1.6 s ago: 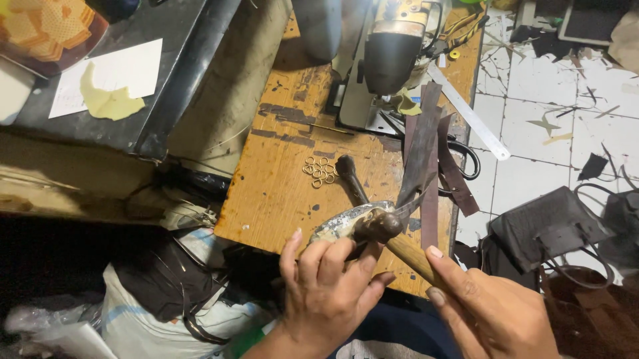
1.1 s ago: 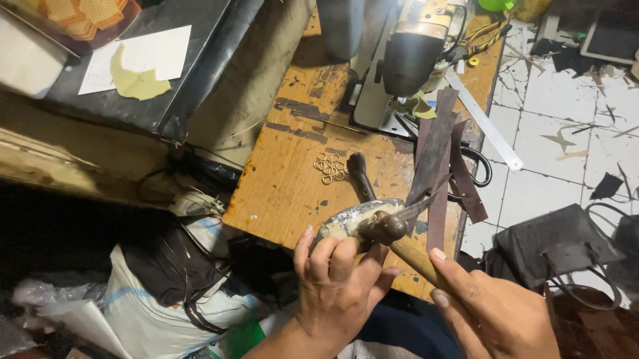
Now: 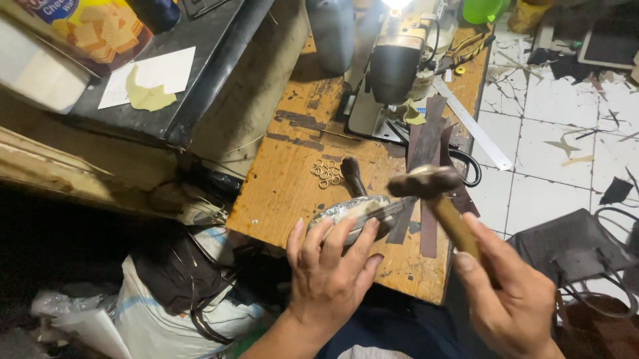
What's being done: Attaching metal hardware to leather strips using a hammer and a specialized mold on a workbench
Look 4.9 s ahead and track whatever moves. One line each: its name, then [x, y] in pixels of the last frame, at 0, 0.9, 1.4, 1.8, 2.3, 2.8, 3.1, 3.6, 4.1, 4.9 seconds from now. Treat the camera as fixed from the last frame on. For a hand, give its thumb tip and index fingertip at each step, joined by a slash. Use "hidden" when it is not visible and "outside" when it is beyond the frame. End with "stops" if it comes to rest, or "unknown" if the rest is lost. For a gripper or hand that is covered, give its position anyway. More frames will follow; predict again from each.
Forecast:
wooden-handled hammer: [449, 219] [426, 265] [444, 269] stops
narrow dark folded leather strip: [384, 212] [387, 245] [350, 279] [318, 273] [329, 270] [374, 286] [407, 281] [393, 268] [379, 277] [350, 276]
left hand: [381, 253]/[374, 226] [357, 245]/[349, 226] [355, 281]/[356, 274] [278, 239]/[293, 244] [266, 233]/[276, 233] [290, 259]/[292, 257] [319, 190]/[315, 178] [316, 186]/[315, 182] [283, 223]/[280, 222] [343, 282]/[336, 265]
right hand: [465, 260]/[478, 221] [446, 289]/[442, 262] [365, 287]/[364, 292] [351, 301]/[354, 312] [387, 301]/[383, 295] [449, 300]/[444, 286] [414, 293]/[411, 278] [398, 280]/[399, 264] [386, 290]/[385, 278] [361, 287]/[355, 274]

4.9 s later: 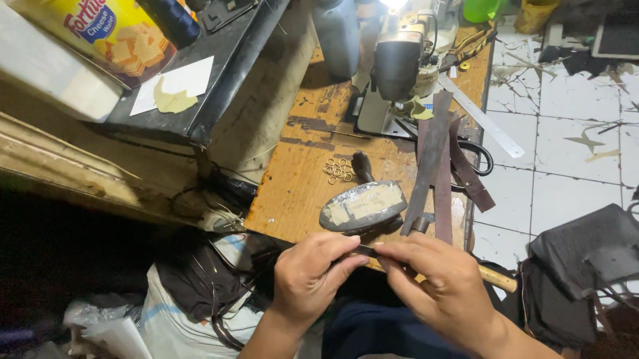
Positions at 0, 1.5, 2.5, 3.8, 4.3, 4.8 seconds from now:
narrow dark folded leather strip: [369, 252] [373, 262] [374, 262] [381, 270] stops
small gold metal ring: hidden [363, 256] [367, 256] [366, 265] [370, 268] [380, 269]
left hand: [363, 260]/[356, 242] [358, 251]/[354, 239] [362, 256]/[369, 255] [366, 269]/[366, 267] [372, 271]/[372, 272] [372, 272]/[370, 277]
right hand: [382, 263]/[375, 249] [386, 267]/[371, 262] [381, 265]/[375, 259] [395, 284]/[388, 256] [388, 281]/[372, 258] [389, 275]/[387, 276]

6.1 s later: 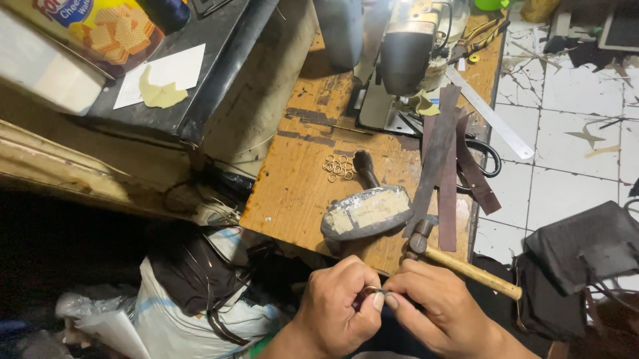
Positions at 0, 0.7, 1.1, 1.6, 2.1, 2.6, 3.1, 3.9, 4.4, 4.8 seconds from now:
narrow dark folded leather strip: [383, 293] [378, 309] [378, 297] [380, 277] [375, 280] [377, 283] [379, 284] [377, 288] [379, 313] [368, 309]
small gold metal ring: [371, 289] [368, 307] [371, 296] [372, 271] [368, 274] [371, 277] [364, 276] [362, 283] [358, 290] [355, 295]
left hand: [379, 294]/[373, 293] [377, 315]/[362, 312] [376, 302]/[362, 306] [364, 271]/[366, 278] [360, 269]/[360, 280] [365, 275]/[365, 283] [365, 279]/[366, 276] [371, 288]/[370, 285] [375, 316]/[362, 320] [364, 310]/[356, 315]
right hand: [390, 297]/[384, 298] [384, 316]/[379, 315] [382, 301]/[378, 307] [388, 279]/[386, 293] [384, 285]/[383, 295] [385, 288]/[384, 296] [380, 294]/[371, 274] [379, 296]/[376, 293] [378, 316]/[384, 322] [368, 312]/[374, 317]

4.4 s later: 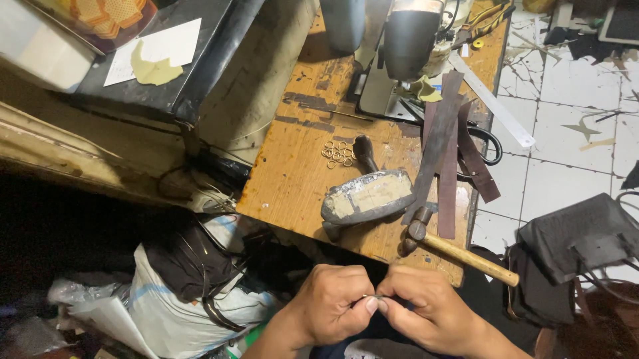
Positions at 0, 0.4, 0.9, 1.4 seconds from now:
narrow dark folded leather strip: [378, 297] [368, 294] [358, 289] [359, 270]
small gold metal ring: [358, 274] [354, 280] [350, 287] [348, 265]
left hand: [375, 301]/[362, 305] [364, 295]/[355, 300] [356, 289]/[354, 290] [346, 275]/[359, 263]
right hand: [378, 300]/[384, 306] [367, 297]/[373, 302] [367, 297]/[362, 292] [373, 279]/[369, 274]

